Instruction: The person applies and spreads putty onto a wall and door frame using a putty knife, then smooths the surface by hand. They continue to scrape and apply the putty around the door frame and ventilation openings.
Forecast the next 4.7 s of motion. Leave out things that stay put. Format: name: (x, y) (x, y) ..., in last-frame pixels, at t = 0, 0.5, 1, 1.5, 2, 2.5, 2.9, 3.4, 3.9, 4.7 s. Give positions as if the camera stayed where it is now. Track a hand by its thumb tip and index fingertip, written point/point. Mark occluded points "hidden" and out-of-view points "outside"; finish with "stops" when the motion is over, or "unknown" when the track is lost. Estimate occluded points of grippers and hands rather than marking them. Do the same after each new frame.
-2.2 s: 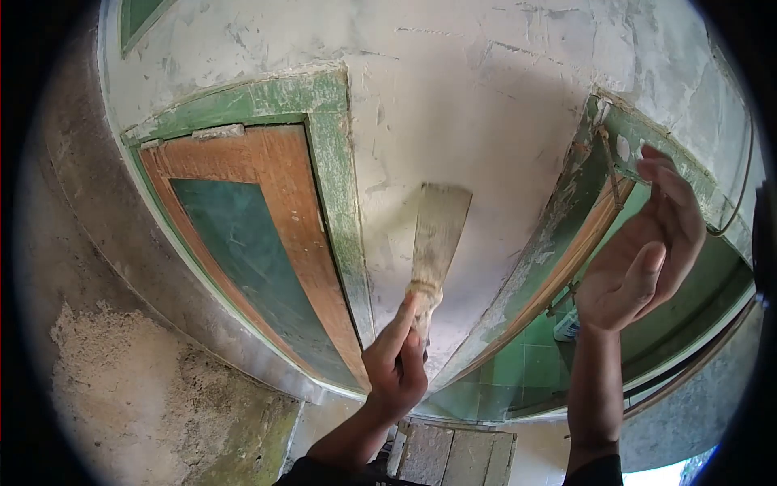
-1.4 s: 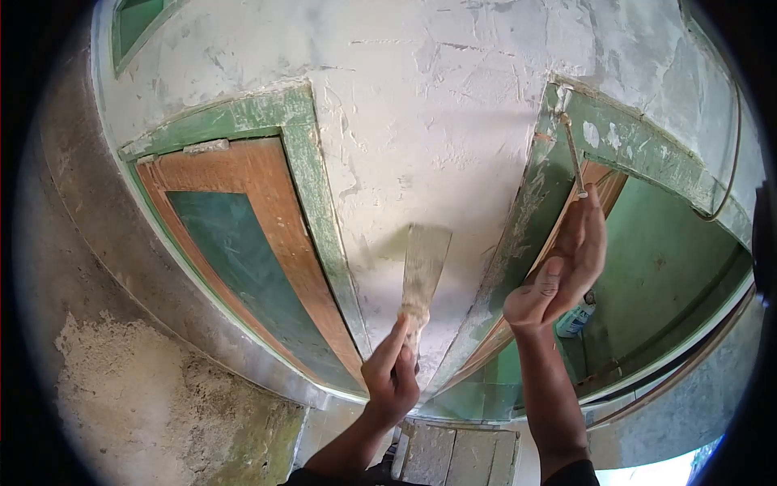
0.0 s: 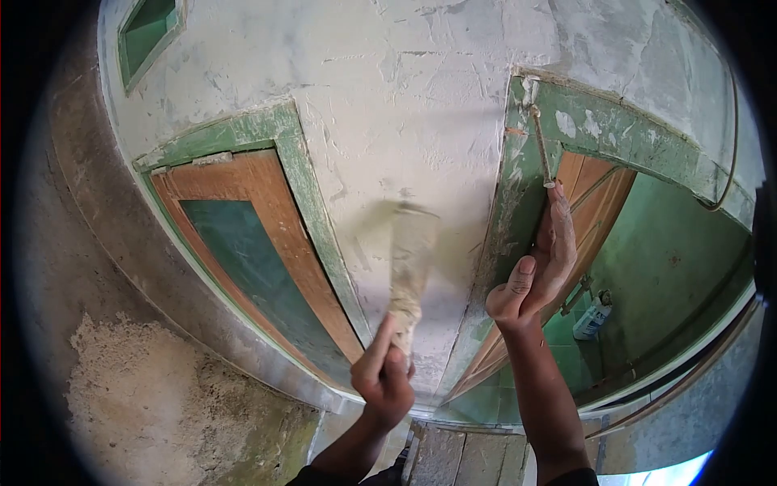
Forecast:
putty knife: (407, 286) (428, 255) (433, 255) (432, 221) (436, 181) (431, 176) (383, 281) (368, 280) (368, 285) (373, 277)
left hand: (391, 349)/(383, 310) (410, 324)/(399, 282) (418, 323)/(405, 282) (418, 292)/(403, 252) (417, 266)/(405, 219) (412, 257)/(402, 207) (374, 341)/(369, 302) (378, 325)/(348, 299) (375, 330)/(348, 303) (382, 327)/(353, 301)
right hand: (534, 260)/(562, 201) (530, 258)/(560, 203) (530, 256)/(560, 202) (529, 260)/(561, 202) (527, 259)/(559, 203) (524, 253)/(560, 198) (528, 195)/(553, 146) (485, 207)/(531, 161) (492, 197)/(532, 166) (497, 194)/(532, 161)

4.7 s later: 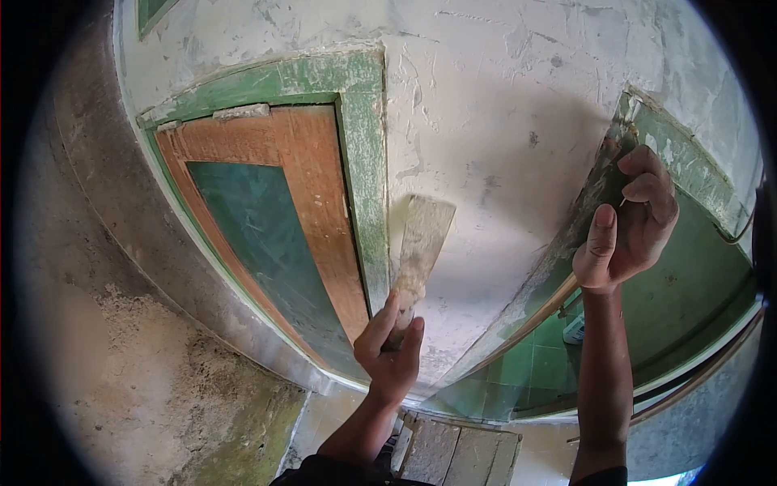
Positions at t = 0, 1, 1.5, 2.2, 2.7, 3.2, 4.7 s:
putty knife: (414, 267) (420, 295) (420, 297) (399, 299) (404, 275) (416, 219) (503, 153)
left hand: (421, 323)/(388, 291) (420, 336)/(401, 313) (420, 338)/(401, 316) (404, 331)/(384, 310) (407, 319)/(385, 295) (418, 276)/(390, 242) (508, 249)/(473, 185)
right hand: (599, 202)/(631, 178) (617, 206)/(640, 170) (609, 207)/(633, 171) (606, 208)/(636, 174) (603, 210)/(637, 173) (597, 206)/(629, 180) (603, 212)/(623, 188)

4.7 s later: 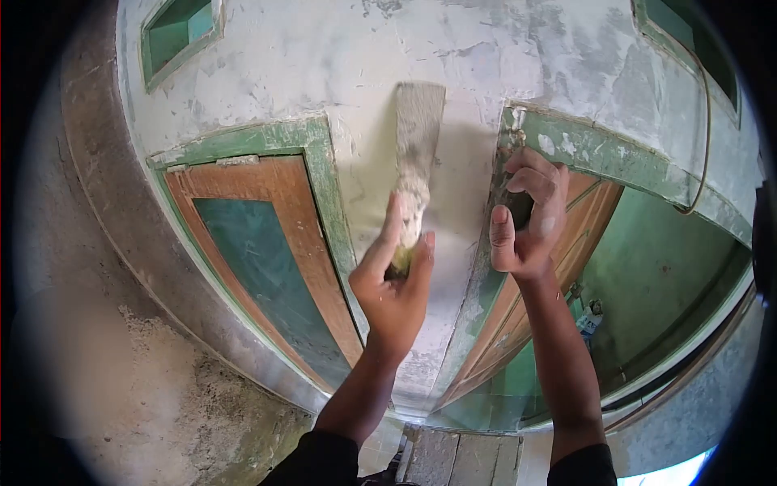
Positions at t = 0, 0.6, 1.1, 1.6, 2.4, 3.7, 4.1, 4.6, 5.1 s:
putty knife: (414, 176) (451, 166) (461, 186) (480, 161) (364, 249) (350, 275) (404, 234) (294, 303) (285, 316)
left hand: (428, 245)/(393, 202) (458, 244)/(429, 193) (461, 251)/(438, 200) (469, 237)/(451, 181) (375, 293)/(354, 273) (372, 307)/(365, 309) (410, 277)/(399, 276) (332, 303)/(334, 308) (313, 315)/(321, 323)
right hand: (495, 205)/(513, 184) (497, 209)/(511, 182) (500, 213)/(513, 184) (497, 216)/(509, 182) (496, 220)/(507, 179) (510, 228)/(510, 181) (506, 221)/(510, 173) (425, 288)/(411, 240) (342, 195)/(327, 132)

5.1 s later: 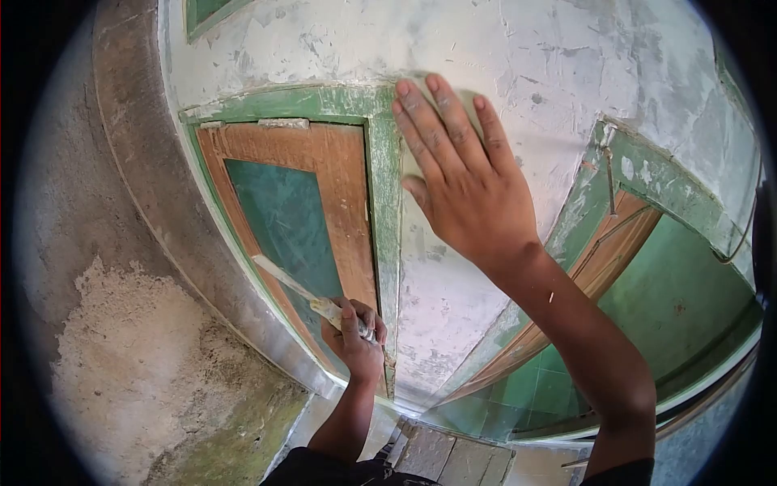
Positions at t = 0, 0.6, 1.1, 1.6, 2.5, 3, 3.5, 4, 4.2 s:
putty knife: (313, 300) (379, 202) (341, 168) (318, 107) (322, 80) (424, 106) (471, 94) (462, 136) (490, 65)
left hand: (345, 304)/(351, 313) (366, 254)/(354, 220) (350, 215)/(324, 189) (326, 158)/(300, 130) (325, 130)/(305, 92) (411, 182)/(395, 119) (462, 182)/(454, 120) (453, 210)/(448, 151) (480, 147)/(470, 83)
right hand: (406, 179)/(402, 105) (569, 286)/(579, 227) (603, 229)/(601, 201) (574, 216)/(600, 221) (582, 221)/(600, 225) (579, 220)/(599, 224) (574, 217)/(595, 220) stops

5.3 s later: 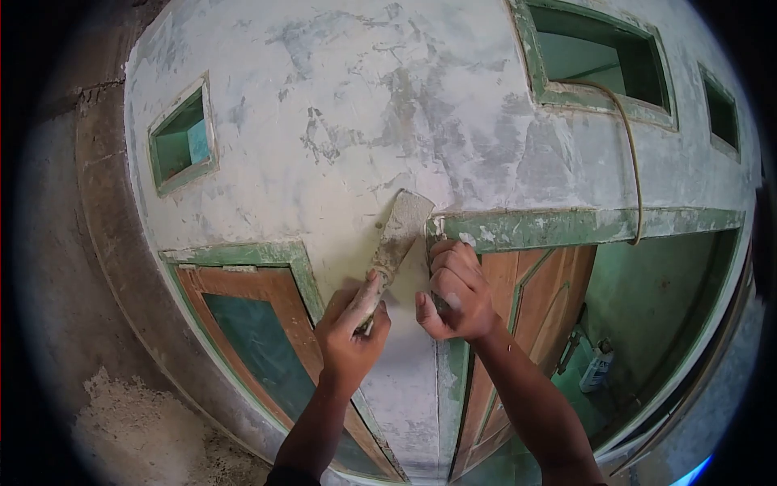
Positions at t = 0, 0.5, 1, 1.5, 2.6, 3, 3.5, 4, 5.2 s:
putty knife: (387, 259) (385, 256) (397, 247) (382, 263) (393, 261) (397, 251) (358, 248) (267, 361) (419, 283)
left hand: (372, 304)/(373, 268) (360, 302)/(369, 267) (368, 298)/(381, 261) (365, 308)/(368, 270) (366, 308)/(375, 269) (372, 301)/(381, 260) (345, 297)/(324, 261) (294, 375)/(288, 376) (385, 333)/(387, 302)
right hand: (421, 296)/(436, 290) (421, 296)/(434, 288) (421, 295)/(433, 288) (420, 295)/(435, 288) (421, 296)/(435, 287) (420, 295)/(434, 287) (431, 303)/(437, 291) (424, 297)/(435, 291) (505, 355)/(531, 307)

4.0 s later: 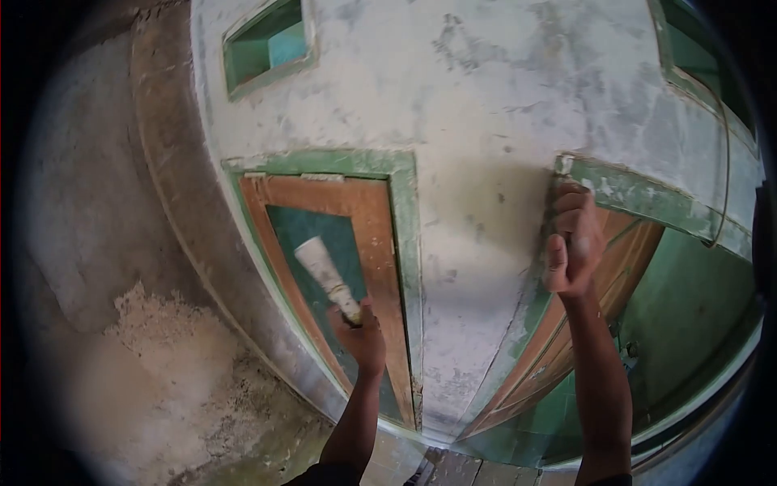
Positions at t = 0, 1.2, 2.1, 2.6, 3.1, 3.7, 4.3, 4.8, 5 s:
putty knife: (331, 283) (545, 219) (518, 200) (547, 198) (478, 217) (563, 201) (560, 203) (517, 212) (506, 217)
left hand: (360, 302)/(351, 303) (496, 266)/(511, 232) (466, 223)/(482, 194) (489, 221)/(529, 195) (430, 238)/(450, 213) (538, 200)/(526, 195) (535, 198)/(518, 192) (487, 209)/(471, 206) (476, 213)/(460, 212)
right hand: (546, 235)/(555, 231) (618, 314)/(639, 272) (626, 357)/(638, 334) (608, 359)/(618, 341) (596, 359)/(604, 347) (583, 364)/(591, 352) (577, 368)/(583, 357) (590, 378)/(595, 367) (584, 378)/(589, 369)

